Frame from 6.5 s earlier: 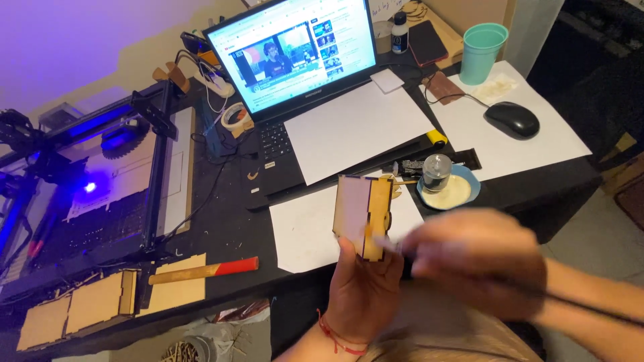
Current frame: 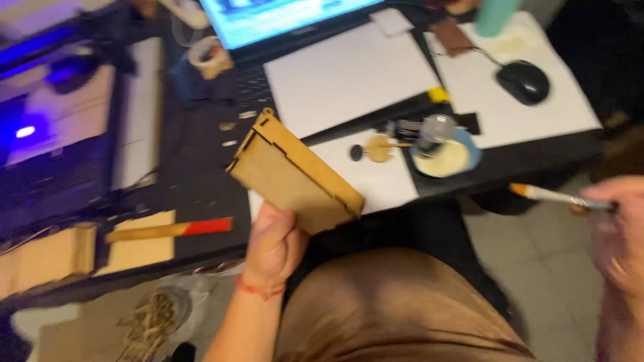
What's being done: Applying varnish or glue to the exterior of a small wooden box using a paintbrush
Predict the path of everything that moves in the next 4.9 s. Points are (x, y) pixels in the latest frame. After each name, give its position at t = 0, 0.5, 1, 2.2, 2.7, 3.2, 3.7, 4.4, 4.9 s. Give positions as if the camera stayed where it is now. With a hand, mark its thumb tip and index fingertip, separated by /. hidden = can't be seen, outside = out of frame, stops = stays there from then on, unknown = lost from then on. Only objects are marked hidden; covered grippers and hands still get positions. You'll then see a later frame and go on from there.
small wooden box: (294, 176) (332, 212) (345, 201) (350, 204) (348, 205) (352, 206) (366, 209) (334, 214) (332, 210)
black-handled paintbrush: (614, 207) (616, 185) (526, 155) (534, 143) (507, 146) (509, 156) (486, 194) (398, 273) (401, 245)
left hand: (289, 209)/(297, 172) (313, 233)/(326, 199) (323, 210)/(342, 192) (331, 214)/(344, 191) (329, 214)/(341, 189) (333, 219)/(340, 189) (351, 232)/(359, 191) (338, 247)/(326, 202) (340, 246)/(324, 204)
right hand: (604, 185)/(590, 195) (559, 169)/(559, 180) (486, 150)/(485, 152) (487, 149)/(489, 150) (469, 157)/(472, 162) (513, 143)/(506, 153) (451, 185)/(453, 188) (369, 256)/(372, 248) (365, 236)/(370, 226)

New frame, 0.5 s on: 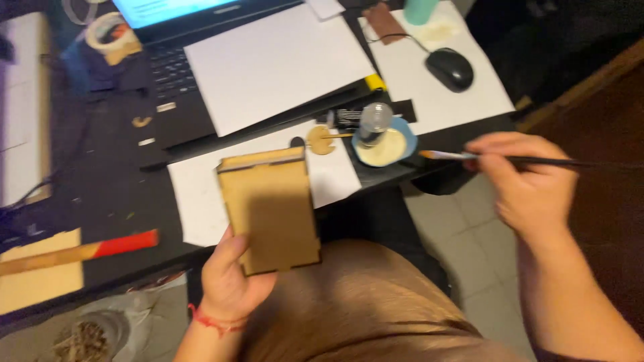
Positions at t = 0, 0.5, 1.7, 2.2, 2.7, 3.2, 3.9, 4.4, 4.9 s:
small wooden box: (269, 211) (285, 196) (290, 199) (287, 201) (292, 202) (305, 204) (269, 214) (265, 210) (258, 215)
black-handled paintbrush: (528, 161) (454, 136) (460, 124) (437, 129) (439, 138) (421, 179) (339, 274) (339, 244) (316, 267)
left hand: (248, 237)/(261, 197) (261, 208)/(281, 186) (270, 211)/(282, 186) (267, 213)/(279, 184) (272, 218)/(278, 184) (290, 231)/(297, 185) (276, 250)/(260, 201) (278, 249)/(257, 204) (276, 251)/(255, 209)
right hand: (482, 149)/(483, 159) (419, 134)/(418, 135) (420, 132)/(422, 134) (404, 142)/(407, 145) (442, 125)/(437, 135) (387, 172)/(389, 175) (308, 259)/(311, 249) (301, 238)/(307, 225) (286, 252)/(285, 240)

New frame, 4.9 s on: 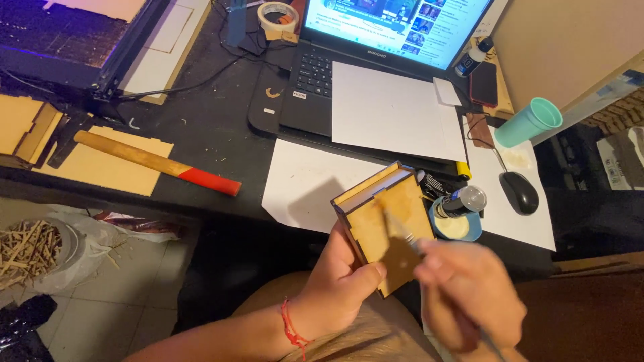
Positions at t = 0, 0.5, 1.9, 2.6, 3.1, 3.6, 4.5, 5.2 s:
small wooden box: (383, 225) (389, 226) (394, 257) (397, 262) (400, 262) (396, 255) (393, 251) (399, 258)
black-handled paintbrush: (450, 295) (433, 306) (579, 307) (576, 322) (576, 344) (556, 312) (537, 359) (559, 319)
left hand: (387, 264)/(380, 219) (402, 263)/(386, 222) (365, 280)/(387, 232) (362, 282)/(392, 234) (369, 283)/(395, 235) (363, 275)/(388, 227) (364, 271)/(387, 223) (366, 277)/(395, 233)
right hand: (422, 269)/(424, 259) (407, 292)/(407, 274) (516, 294)/(522, 283) (511, 311)/(512, 305) (509, 326)/(519, 324) (513, 312)/(517, 300) outside/(496, 350) (510, 323)/(538, 324)

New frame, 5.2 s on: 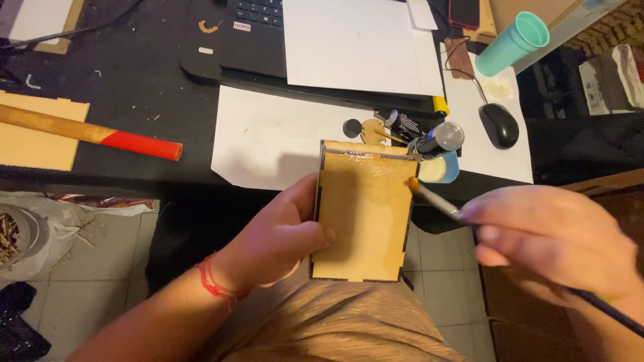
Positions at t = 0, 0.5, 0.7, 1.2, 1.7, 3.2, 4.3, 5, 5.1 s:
small wooden box: (363, 212) (361, 210) (363, 207) (361, 203) (363, 199) (367, 207) (349, 175) stops
black-handled paintbrush: (533, 261) (508, 291) (528, 287) (463, 261) (461, 250) (477, 239) (467, 269) (508, 223) (496, 256)
left hand: (326, 238)/(359, 185) (327, 238)/(353, 190) (332, 235)/(355, 185) (338, 235)/(358, 187) (337, 229)/(346, 198) (338, 238)/(349, 204) (343, 219)/(340, 187) (337, 221)/(336, 190) (341, 217)/(341, 182)
right hand: (482, 270)/(511, 268) (440, 297)/(453, 283) (478, 287)/(485, 271) (420, 255)/(440, 259) (401, 241)/(413, 240) (409, 202)/(427, 228) (433, 216)/(421, 232) (467, 174)/(450, 196) (439, 209)/(435, 236)

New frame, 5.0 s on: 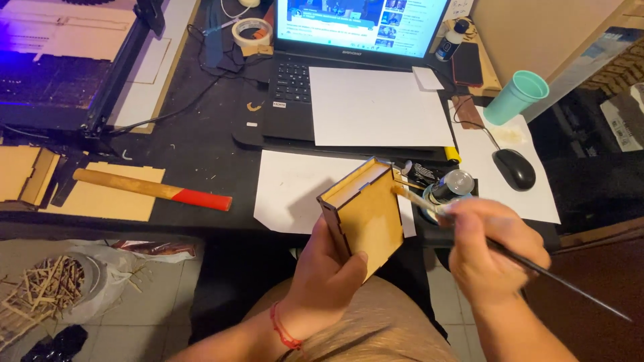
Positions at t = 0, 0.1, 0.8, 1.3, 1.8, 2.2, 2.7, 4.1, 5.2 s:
small wooden box: (362, 216) (362, 215) (363, 211) (363, 208) (357, 205) (360, 205) (368, 208) (359, 211) (375, 206)
black-handled paintbrush: (506, 252) (499, 283) (449, 305) (445, 305) (469, 260) (556, 241) (505, 224) (507, 202) (475, 256)
left hand: (357, 256)/(356, 229) (361, 253)/(359, 222) (363, 254)/(359, 218) (367, 255)/(355, 219) (360, 255)/(347, 225) (363, 240)/(351, 201) (373, 242)/(358, 206) (363, 245)/(350, 210) (374, 251)/(366, 198)
right hand: (464, 211)/(454, 231) (443, 241)/(444, 266) (411, 267)/(432, 297) (411, 271)/(425, 294) (452, 226)/(455, 243) (519, 226)/(518, 226) (471, 211)/(471, 217) (481, 196)/(480, 224) (444, 243)/(439, 243)

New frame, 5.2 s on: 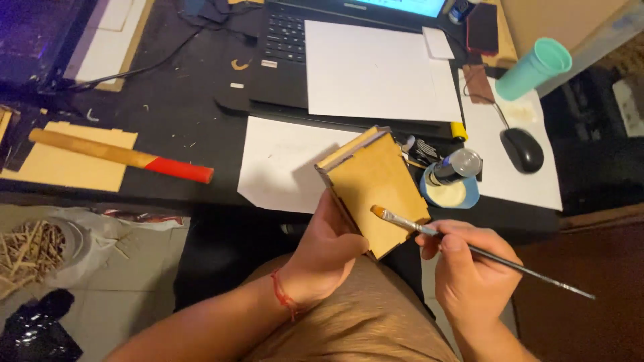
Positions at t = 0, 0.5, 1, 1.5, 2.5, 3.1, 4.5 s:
small wooden box: (373, 191) (364, 195) (367, 192) (372, 196) (354, 175) (352, 174) (361, 188)
black-handled paintbrush: (481, 253) (469, 273) (433, 295) (448, 291) (430, 305) (431, 302) (436, 310)
left hand: (369, 241)/(364, 181) (356, 248)/(360, 184) (359, 246)/(365, 189) (362, 251)/(369, 192) (352, 238)/(346, 154) (358, 233)/(344, 155) (351, 241)/(347, 189)
right hand: (448, 238)/(441, 236) (433, 235)/(435, 259) (409, 254)/(416, 285) (417, 253)/(419, 276) (391, 289)/(401, 274) (384, 274)/(392, 270) (411, 277)/(425, 288)

